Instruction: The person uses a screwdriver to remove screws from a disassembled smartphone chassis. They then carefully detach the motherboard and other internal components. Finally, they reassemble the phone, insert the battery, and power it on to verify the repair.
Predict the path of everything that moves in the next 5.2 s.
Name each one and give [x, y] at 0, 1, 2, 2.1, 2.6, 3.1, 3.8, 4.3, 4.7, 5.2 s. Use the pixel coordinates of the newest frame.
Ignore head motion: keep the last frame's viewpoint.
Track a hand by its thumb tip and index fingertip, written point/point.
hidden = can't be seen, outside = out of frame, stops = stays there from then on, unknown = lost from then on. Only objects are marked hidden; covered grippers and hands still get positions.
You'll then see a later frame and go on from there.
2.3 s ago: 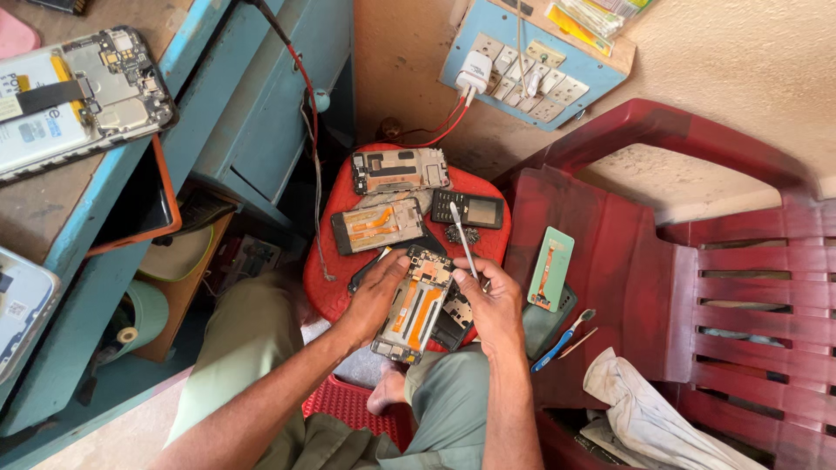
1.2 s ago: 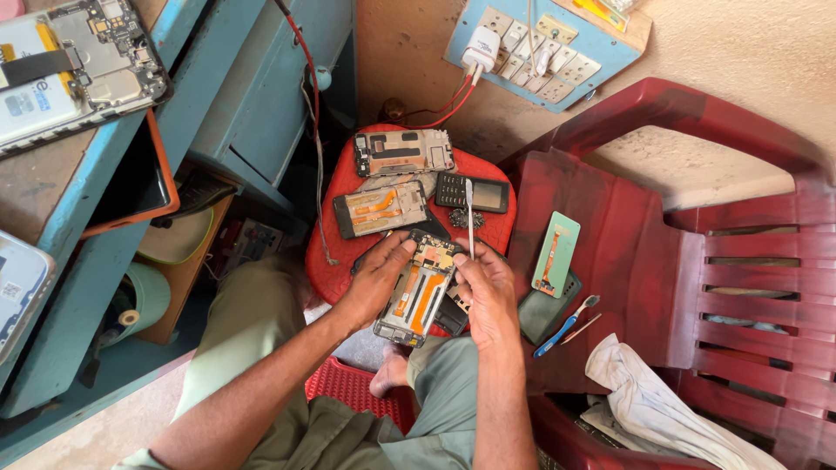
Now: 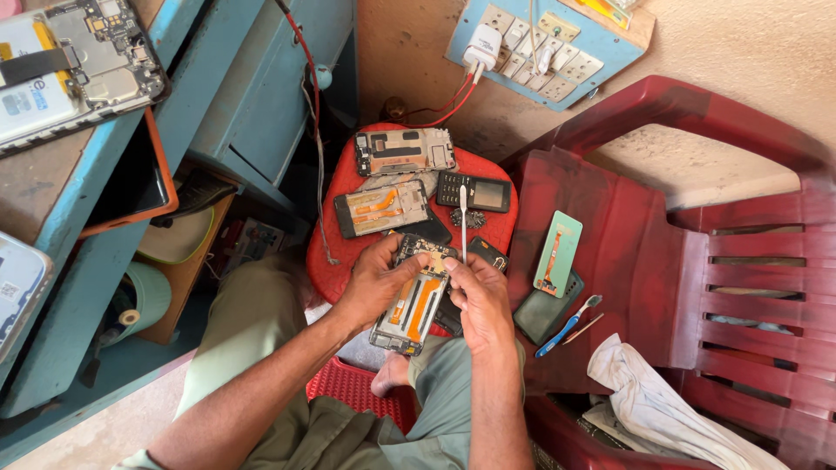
left hand: [423, 258]/[429, 251] [417, 252]/[421, 245] [411, 248]/[415, 243] [412, 247]/[415, 243] [417, 254]/[420, 246] [404, 259]/[422, 243] [409, 264]/[419, 243] [409, 256]/[416, 242] [409, 258]/[416, 242] [407, 265]/[417, 235]
right hand: [450, 262]/[450, 263] [437, 276]/[442, 254] [442, 269]/[442, 263] [441, 269]/[442, 262] [439, 266]/[438, 265] [444, 262]/[447, 263] stops

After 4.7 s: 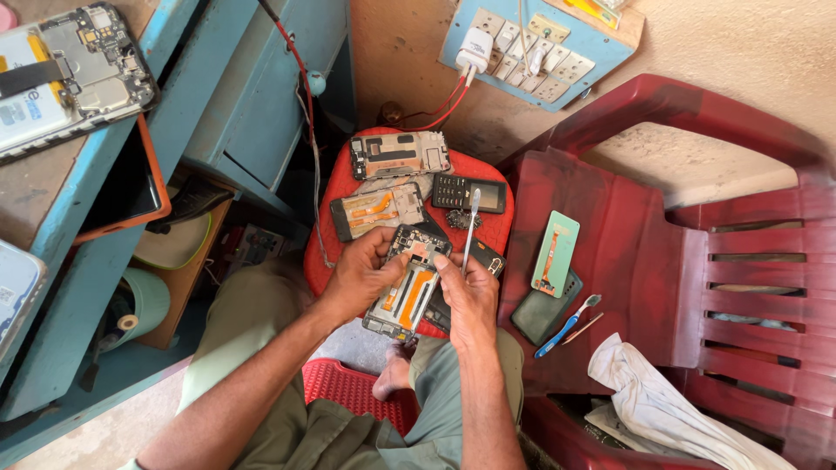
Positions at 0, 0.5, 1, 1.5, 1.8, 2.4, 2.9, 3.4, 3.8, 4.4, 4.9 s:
open smartphone chassis with motherboard and orange flex cables: [406, 285] [406, 282] [407, 279] [410, 278] [410, 278] [409, 278] [408, 280] [399, 286] [393, 289] [358, 277] [388, 287]
thin metal pry tool: [470, 227] [471, 226] [475, 227] [478, 228] [478, 227] [475, 227] [473, 228] [471, 229] [459, 232] [434, 236] [436, 246]
left hand: [404, 259]/[411, 243] [403, 266]/[411, 237] [407, 267]/[407, 238] [405, 266]/[402, 254] [405, 264]/[406, 249] [406, 258]/[402, 224] [410, 255]/[401, 212] [407, 274]/[416, 258] [409, 260]/[411, 257] [378, 252]/[381, 237] [398, 254]/[399, 246]
right hand: [441, 261]/[442, 263] [442, 260]/[444, 262] [444, 258]/[446, 260] [445, 258]/[445, 258] [445, 259]/[445, 260] [443, 261]/[445, 263] [441, 260]/[443, 262] [443, 265]/[444, 261] [434, 268]/[433, 265] [430, 274]/[440, 248] [417, 261]/[416, 253]

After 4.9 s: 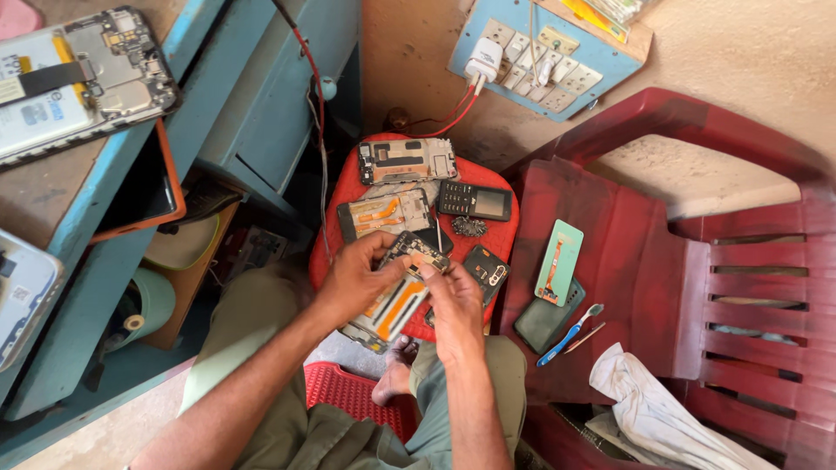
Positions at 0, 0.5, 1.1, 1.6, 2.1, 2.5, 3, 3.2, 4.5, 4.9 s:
open smartphone chassis with motherboard and orange flex cables: [396, 292] [408, 305] [367, 271] [363, 270] [362, 274] [371, 280] [386, 287] [388, 288] [397, 301] [395, 302]
small gray precision screwdriver: [424, 282] [424, 282] [424, 282] [424, 282] [430, 277] [453, 299] [499, 301] [494, 297] [451, 289] [450, 290]
left hand: [408, 260]/[408, 251] [424, 271]/[425, 266] [370, 232]/[376, 220] [370, 233]/[374, 225] [371, 238]/[377, 229] [382, 245]/[387, 236] [399, 251]/[403, 244] [400, 254]/[402, 246] [409, 272]/[416, 263] [412, 273]/[419, 265]
right hand: [426, 267]/[425, 259] [436, 276]/[435, 268] [584, 334]/[585, 331] [425, 281]/[432, 292] [411, 288]/[427, 302] [453, 319]/[449, 317] [496, 293]/[504, 291] [491, 290]/[499, 287] [464, 289]/[458, 299] [463, 289]/[461, 302]

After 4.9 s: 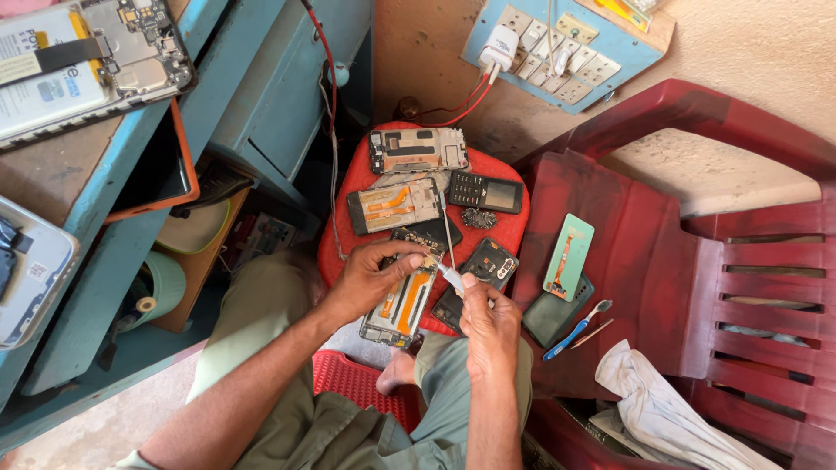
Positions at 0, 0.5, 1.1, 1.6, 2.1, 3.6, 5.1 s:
left hand: [418, 261]/[426, 254] [418, 267]/[424, 263] [416, 266]/[423, 258] [410, 266]/[421, 255] [410, 268]/[422, 257] [411, 260]/[420, 257] [410, 261]/[406, 215]
right hand: [469, 278]/[467, 291] [464, 285]/[463, 283] [469, 283]/[470, 278] [442, 273]/[456, 268] [440, 272]/[456, 266] [451, 284]/[459, 277] [456, 279]/[466, 273]

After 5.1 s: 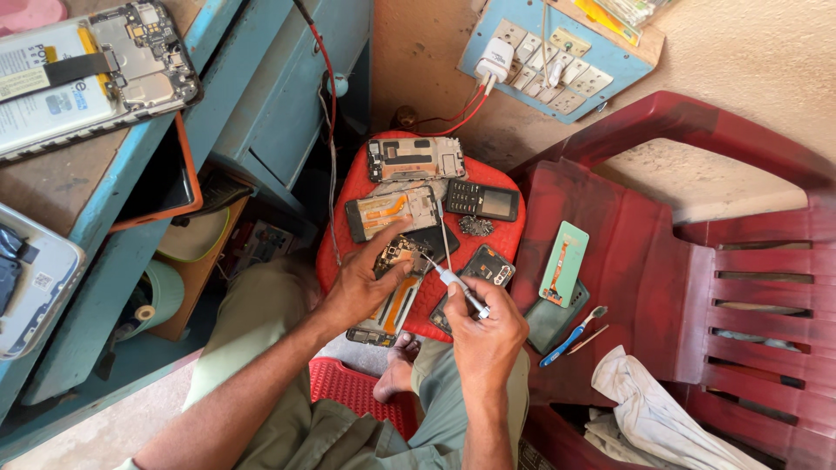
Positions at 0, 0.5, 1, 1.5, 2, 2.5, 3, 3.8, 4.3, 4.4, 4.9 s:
open smartphone chassis with motherboard and orange flex cables: [389, 291] [389, 292] [388, 291] [386, 288] [383, 287] [382, 285] [381, 285] [380, 283] [378, 275] stops
small gray precision screwdriver: [455, 283] [444, 282] [442, 280] [440, 278] [432, 275] [426, 272] [427, 274] [426, 275] [416, 270] [454, 271] [493, 272]
left hand: [409, 267]/[405, 221] [410, 268]/[387, 206] [413, 269]/[392, 209] [409, 271]/[396, 211] [404, 270]/[390, 211] [403, 271]/[391, 212] [402, 271]/[389, 212] [402, 273]/[392, 214] [397, 266]/[382, 210] [385, 251]/[361, 195] [386, 241]/[377, 196]
right hand: [455, 285]/[465, 279] [440, 284]/[452, 278] [437, 280]/[449, 275] [437, 277]/[448, 273] [427, 269]/[439, 264] [415, 274]/[436, 262] [419, 267]/[430, 258] [416, 269]/[427, 260] [419, 267]/[424, 270] [454, 266]/[450, 261] [485, 267]/[495, 260]

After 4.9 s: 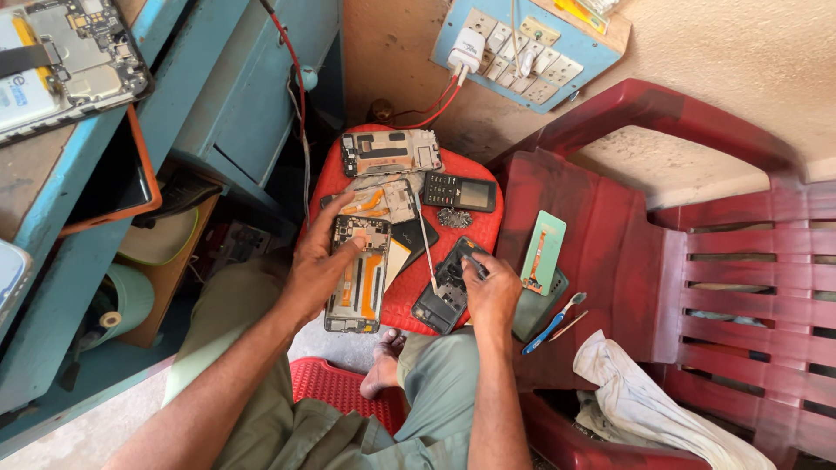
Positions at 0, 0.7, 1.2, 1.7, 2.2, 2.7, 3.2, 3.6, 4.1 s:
open smartphone chassis with motherboard and orange flex cables: [357, 274] [365, 285] [372, 296] [372, 296] [373, 297] [373, 298] [370, 295] [363, 290] [365, 285]
small gray precision screwdriver: [474, 266] [442, 285] [419, 284] [417, 285] [420, 287] [421, 286] [434, 290] [434, 295] [423, 296]
left hand: [363, 239]/[353, 194] [375, 251]/[383, 234] [389, 264]/[396, 257] [386, 261]/[394, 259] [389, 266]/[395, 263] [390, 267]/[397, 265] [390, 269]/[394, 261] [387, 269]/[383, 259] [385, 270]/[385, 254]
right hand: [466, 261]/[476, 254] [444, 287]/[445, 277] [424, 284]/[420, 281] [420, 286]/[418, 281] [420, 289]/[423, 276] [422, 290]/[425, 277] [429, 289]/[435, 275] [425, 289]/[433, 278] [410, 289]/[420, 278]

